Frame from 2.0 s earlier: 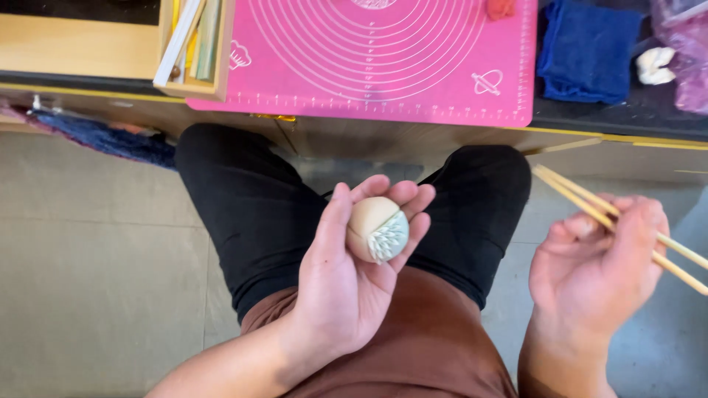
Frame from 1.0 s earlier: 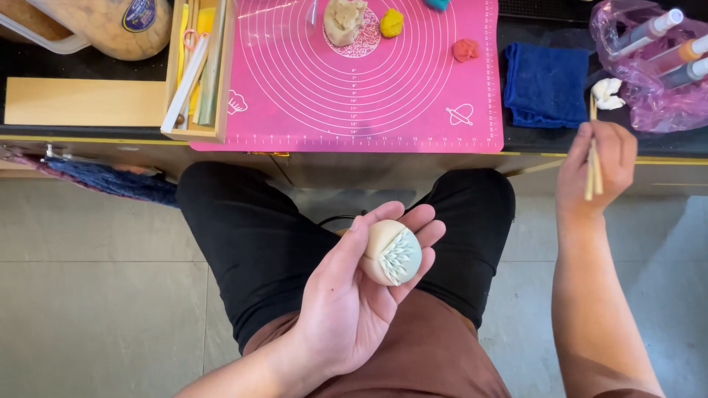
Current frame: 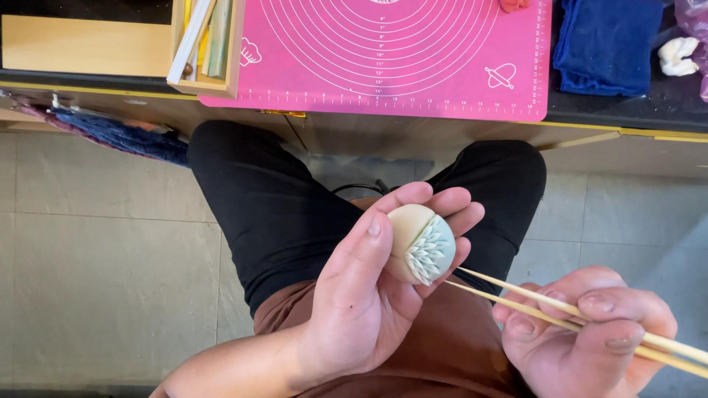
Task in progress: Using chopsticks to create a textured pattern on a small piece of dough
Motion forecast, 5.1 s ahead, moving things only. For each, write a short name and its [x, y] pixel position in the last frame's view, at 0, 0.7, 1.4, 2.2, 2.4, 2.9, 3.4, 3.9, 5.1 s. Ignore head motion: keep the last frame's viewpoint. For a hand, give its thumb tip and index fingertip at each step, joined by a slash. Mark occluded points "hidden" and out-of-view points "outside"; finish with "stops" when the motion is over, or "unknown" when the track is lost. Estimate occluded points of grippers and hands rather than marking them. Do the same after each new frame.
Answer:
pair of wooden chopsticks: [586, 322] [585, 318] [582, 318] [584, 316] [595, 310] [580, 307] [577, 300] [574, 297] [573, 291]
left hand: [380, 219]/[426, 193] [387, 232]/[430, 199] [390, 233]/[431, 201] [379, 227]/[424, 195] [377, 226]/[419, 192] [377, 221]/[410, 200] [379, 225]/[418, 204] [381, 227]/[420, 204] [382, 230]/[423, 209]
right hand: [611, 322]/[597, 304] [606, 318]/[591, 305] [600, 316]/[584, 304] [610, 318]/[590, 305] [557, 290]/[626, 316] [596, 294]/[571, 288] [595, 289]/[567, 285] [592, 287]/[564, 285] [587, 275]/[556, 275]

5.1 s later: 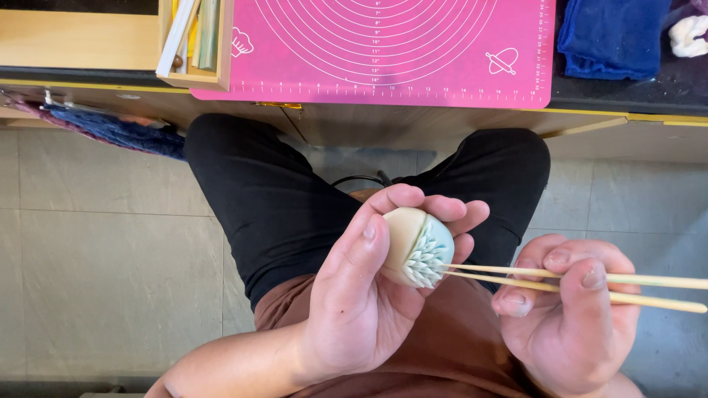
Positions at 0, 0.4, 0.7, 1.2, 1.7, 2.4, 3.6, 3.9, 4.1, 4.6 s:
beige and pale blue dough ball: [418, 248] [419, 250] [422, 251] [422, 250] [424, 250] [422, 251] [412, 234] [412, 219] [403, 218] [405, 211]
pair of wooden chopsticks: [575, 284] [577, 285] [579, 289] [583, 294] [585, 300] [583, 306] [595, 290] [599, 269] [683, 197] [609, 126]
left hand: [376, 225]/[418, 202] [377, 227]/[421, 207] [379, 227]/[422, 206] [380, 226]/[424, 206] [384, 227]/[428, 206] [384, 228]/[424, 206] [364, 198]/[422, 183] [379, 188]/[418, 174] [370, 195]/[408, 174] [385, 175]/[430, 164]
right hand: [590, 267]/[558, 267] [592, 267]/[561, 270] [593, 273]/[564, 277] [595, 280]/[579, 285] [599, 285]/[572, 287] [598, 294]/[577, 298] [633, 277]/[600, 283] [628, 252]/[597, 255] [697, 169]/[681, 169] [697, 102]/[689, 105]

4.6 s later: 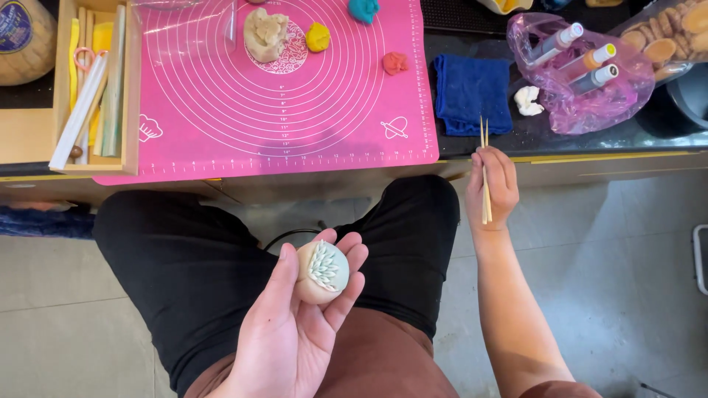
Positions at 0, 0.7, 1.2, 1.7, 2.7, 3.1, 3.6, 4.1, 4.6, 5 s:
beige and pale blue dough ball: [321, 272] [330, 278] [342, 290] [341, 302] [344, 301] [345, 302] [345, 304] [336, 300] stops
pair of wooden chopsticks: [486, 171] [506, 155] [521, 247] [495, 339] [488, 344] [487, 343] [488, 342] [499, 337] [488, 336] [485, 333]
left hand: [296, 241]/[340, 224] [300, 257]/[337, 237] [308, 273]/[354, 247] [304, 286]/[354, 249] [307, 284]/[357, 250] [309, 287]/[357, 250] [308, 288]/[356, 251] [300, 285]/[345, 246] [304, 293]/[346, 249] [302, 293]/[343, 248]
right hand: [538, 150]/[535, 151] [508, 138]/[503, 140] [526, 231]/[515, 235] [516, 337]/[489, 325] [499, 350]/[483, 334] [493, 349]/[478, 333] [496, 348]/[481, 332] [514, 329]/[491, 325] [499, 328]/[481, 325] [492, 324]/[477, 322]

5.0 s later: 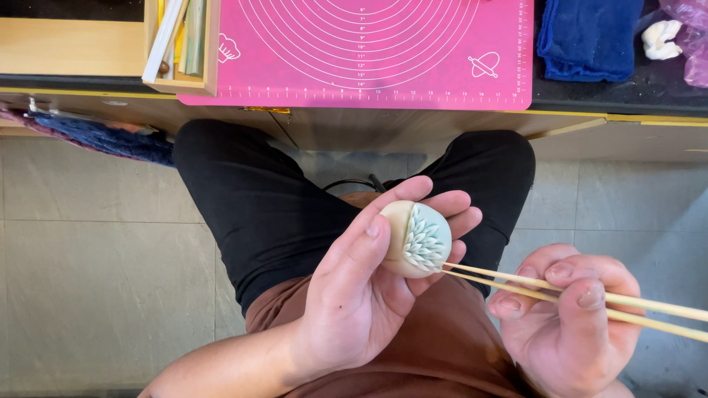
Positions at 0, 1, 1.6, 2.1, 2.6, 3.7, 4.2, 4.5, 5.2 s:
right hand: [585, 287]/[565, 284] [582, 277]/[553, 276] [581, 274]/[551, 276] [585, 275]/[561, 280] [586, 275]/[563, 282] [588, 282]/[564, 283] [589, 283]/[563, 288] [590, 285]/[563, 293] [594, 287]/[571, 292]

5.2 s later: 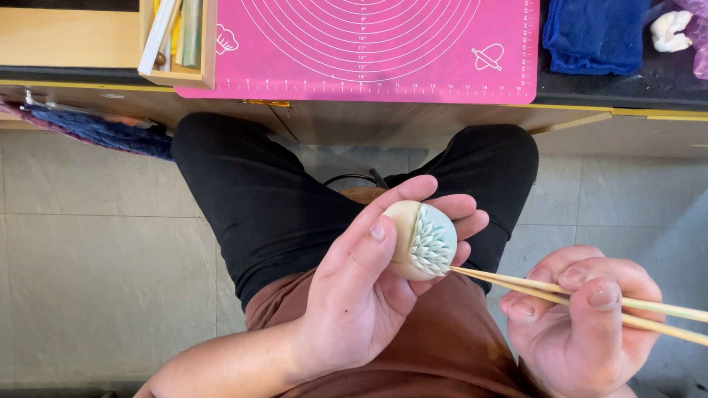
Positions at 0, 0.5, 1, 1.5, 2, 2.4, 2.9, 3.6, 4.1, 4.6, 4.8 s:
beige and pale blue dough ball: [420, 240] [410, 221] [418, 222] [421, 231] [417, 230] [420, 243] [423, 250] stops
pair of wooden chopsticks: [584, 298] [649, 193] [629, 97] [694, 110] [641, 145] [653, 266] [594, 318] [590, 316] [586, 314] stops
left hand: [385, 226]/[430, 185] [376, 190]/[433, 186] [387, 200]/[433, 183] [394, 205]/[433, 188] [386, 200]/[432, 195] [400, 202]/[452, 194] [407, 210]/[457, 214] [404, 220]/[443, 208] stops
right hand: [599, 286]/[574, 291] [685, 172]/[654, 169] [636, 71]/[626, 82] outside/[689, 84] [632, 105]/[610, 118] outside/[668, 253] [632, 334]/[600, 308] [618, 322]/[590, 301] [611, 319]/[584, 301] [618, 314]/[586, 297] [617, 313]/[588, 295]

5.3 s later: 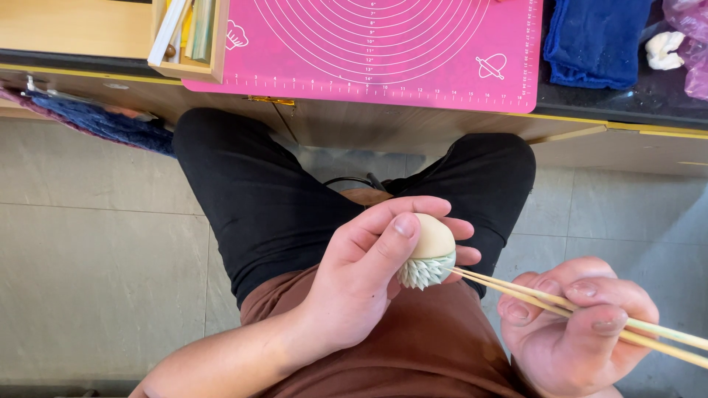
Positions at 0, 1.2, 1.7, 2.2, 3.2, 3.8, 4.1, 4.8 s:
pair of wooden chopsticks: [582, 313] [576, 309] [582, 310] [589, 297] [567, 284] stops
left hand: [413, 220]/[449, 211] [412, 222]/[450, 212] [410, 222]/[450, 211] [392, 218]/[429, 197] [396, 229]/[425, 204] [395, 232]/[427, 209] [397, 233]/[430, 213] [401, 235]/[434, 215]
right hand: [609, 316]/[580, 299] [601, 312]/[574, 298] [605, 312]/[578, 297] [610, 286]/[578, 281] [583, 269]/[551, 268] [582, 267]/[548, 267] [580, 269]/[550, 271] [581, 272]/[551, 274]

